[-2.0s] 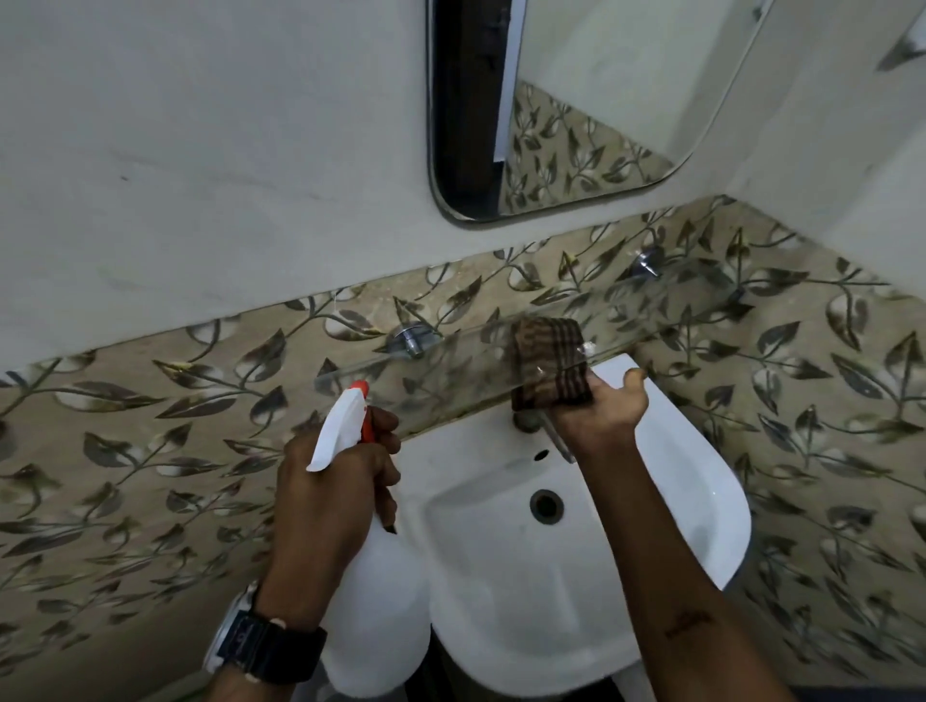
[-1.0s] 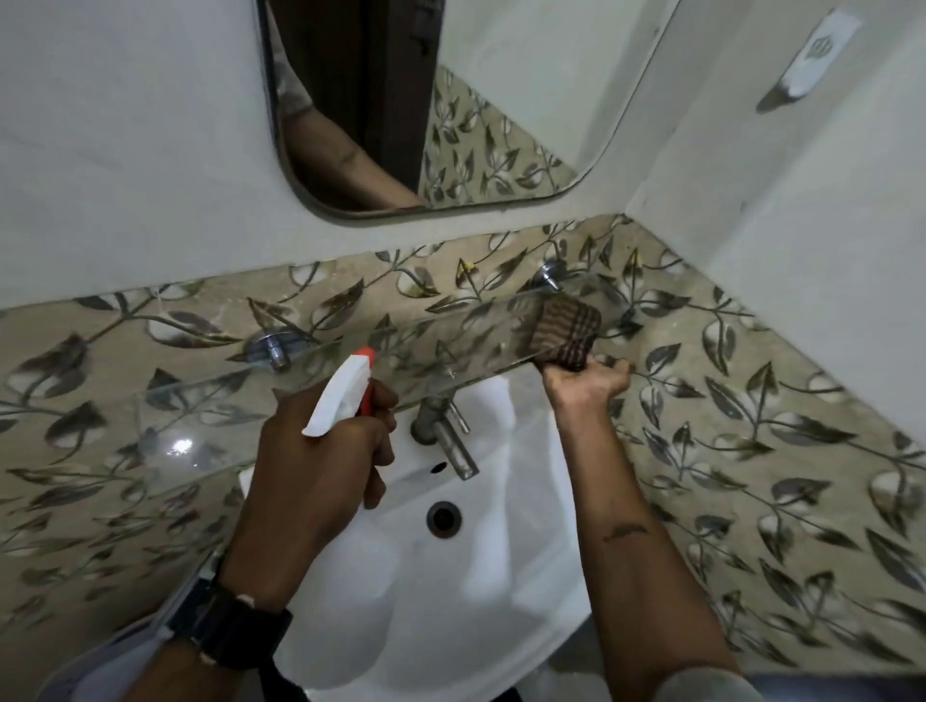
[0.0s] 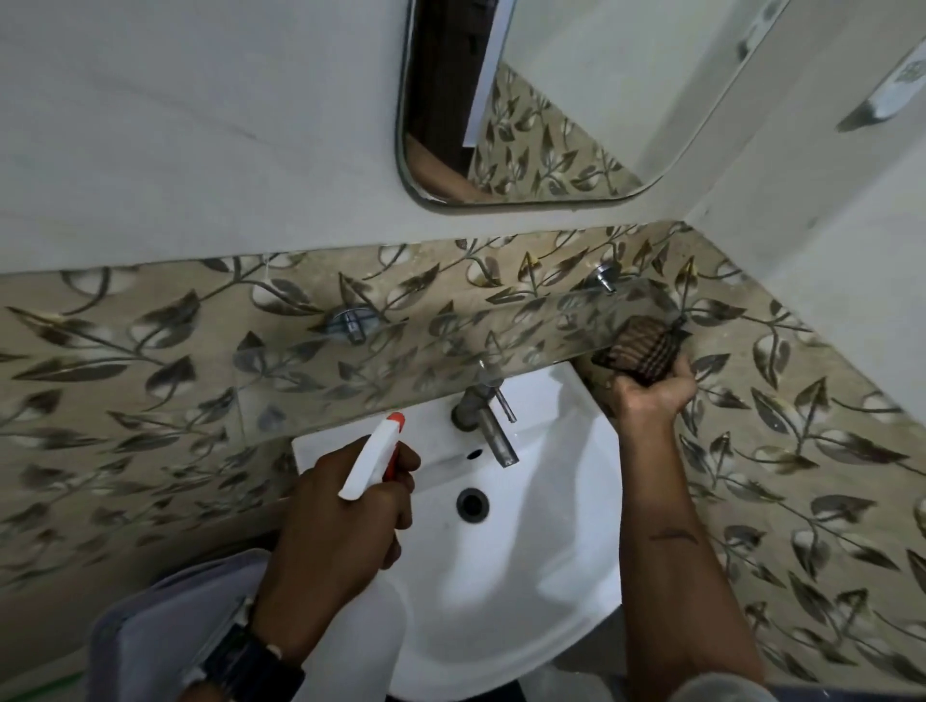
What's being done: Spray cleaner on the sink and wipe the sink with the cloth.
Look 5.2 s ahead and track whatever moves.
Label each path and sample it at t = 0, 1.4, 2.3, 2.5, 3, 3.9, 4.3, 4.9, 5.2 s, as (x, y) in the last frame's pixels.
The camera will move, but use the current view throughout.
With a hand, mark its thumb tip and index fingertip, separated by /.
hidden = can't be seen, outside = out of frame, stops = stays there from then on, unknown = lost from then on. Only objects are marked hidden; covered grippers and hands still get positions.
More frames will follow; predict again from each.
white spray bottle with red nozzle: (362, 572) outside (487, 582) (490, 598) (442, 645) outside outside (210, 684) (221, 655)
brown striped cloth: (641, 349) (565, 566) (663, 599) (709, 619) (744, 629) (639, 627) (570, 593) (438, 483) (423, 427)
left hand: (390, 505)/(417, 481) (353, 591)/(360, 616) (539, 502)/(554, 507) (561, 515)/(554, 550) (536, 611)/(547, 633) (380, 678)/(342, 693) (298, 652)/(260, 695) (240, 585)/(255, 581) (240, 560)/(252, 567)
right hand: (669, 355)/(657, 329) (589, 552)/(564, 522) (693, 591)/(664, 557) (738, 611)/(710, 578) (782, 632)/(754, 590) (671, 632)/(648, 588) (595, 592)/(575, 552) (441, 465)/(423, 462) (421, 445)/(435, 414)

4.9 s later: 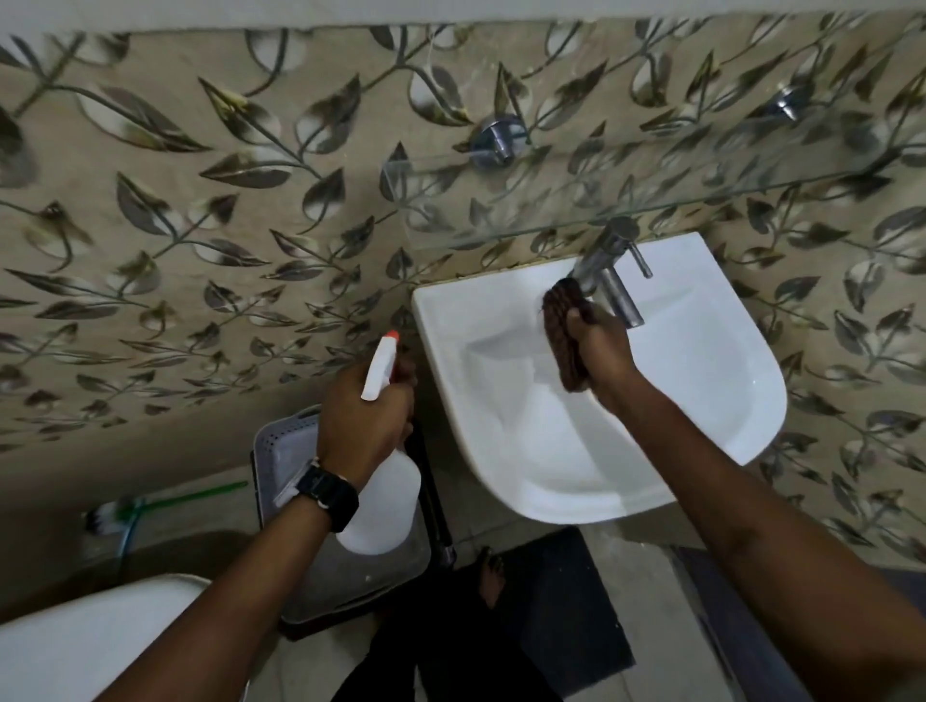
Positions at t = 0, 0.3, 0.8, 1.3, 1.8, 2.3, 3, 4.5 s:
white spray bottle with red nozzle: (380, 463) (384, 446) (368, 456) (370, 464) (389, 465) (380, 479) (390, 484) (438, 536)
brown striped cloth: (566, 333) (539, 288) (435, 327) (430, 321) (424, 345) (442, 355) (458, 373) (519, 501)
left hand: (397, 392)/(408, 391) (392, 374)/(402, 383) (380, 386)/(393, 384) (383, 393)/(398, 393) (403, 397)/(413, 390) (396, 416)/(410, 409) (411, 419)/(424, 414) (471, 475)/(502, 466)
right hand: (570, 314)/(551, 311) (537, 306)/(551, 277) (450, 353)/(438, 316) (444, 346)/(444, 307) (431, 379)/(435, 331) (465, 390)/(458, 341) (451, 403)/(460, 351) (480, 530)/(504, 468)

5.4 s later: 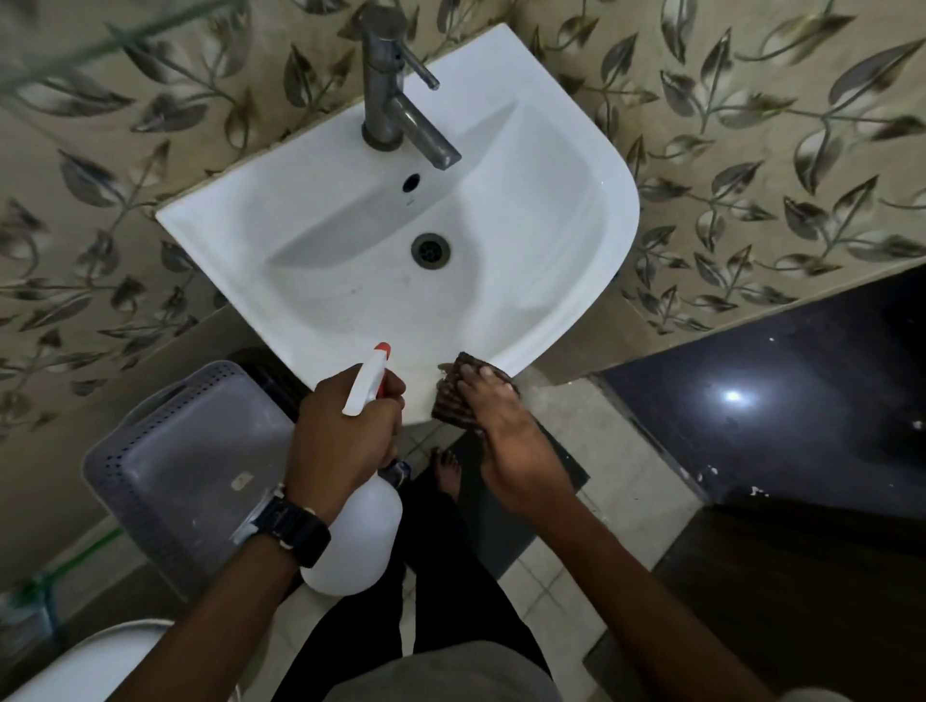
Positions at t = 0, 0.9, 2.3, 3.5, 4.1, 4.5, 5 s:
white spray bottle with red nozzle: (356, 489) (432, 444) (395, 340) (321, 427) (271, 474) (289, 472) (246, 468)
brown striped cloth: (470, 392) (575, 287) (493, 66) (332, 198) (311, 318) (358, 295) (455, 230)
left hand: (383, 411)/(404, 404) (460, 371)/(484, 361) (404, 292)/(422, 267) (332, 363)/(349, 330) (282, 389)/(293, 378) (298, 394)/(314, 379) (271, 356)/(283, 331)
right hand: (495, 443)/(471, 378) (582, 333)/(580, 279) (501, 85)/(496, 59) (313, 223)/(336, 190) (327, 328)/(294, 294) (382, 310)/(362, 273) (471, 219)/(447, 207)

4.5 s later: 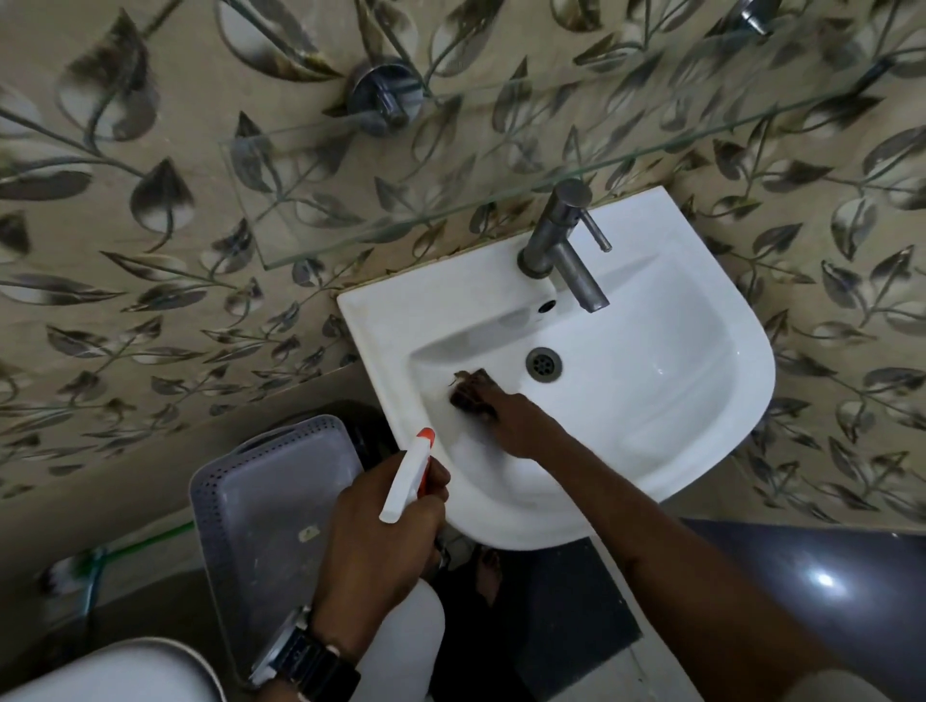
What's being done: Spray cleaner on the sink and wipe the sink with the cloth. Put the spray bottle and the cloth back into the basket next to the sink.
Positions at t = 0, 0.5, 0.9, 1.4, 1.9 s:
white spray bottle with red nozzle: (401, 586) (379, 582) (410, 509) (262, 582) (250, 629)
brown striped cloth: (472, 395) (592, 373) (673, 381) (491, 411) (273, 484)
left hand: (424, 504)/(444, 496) (423, 473)/(445, 459) (457, 387)/(483, 395) (260, 501)/(200, 462) (229, 570)/(210, 600)
right hand: (491, 415)/(480, 375) (611, 367)/(590, 351) (699, 375)/(689, 334) (511, 398)/(481, 368) (266, 481)/(244, 477)

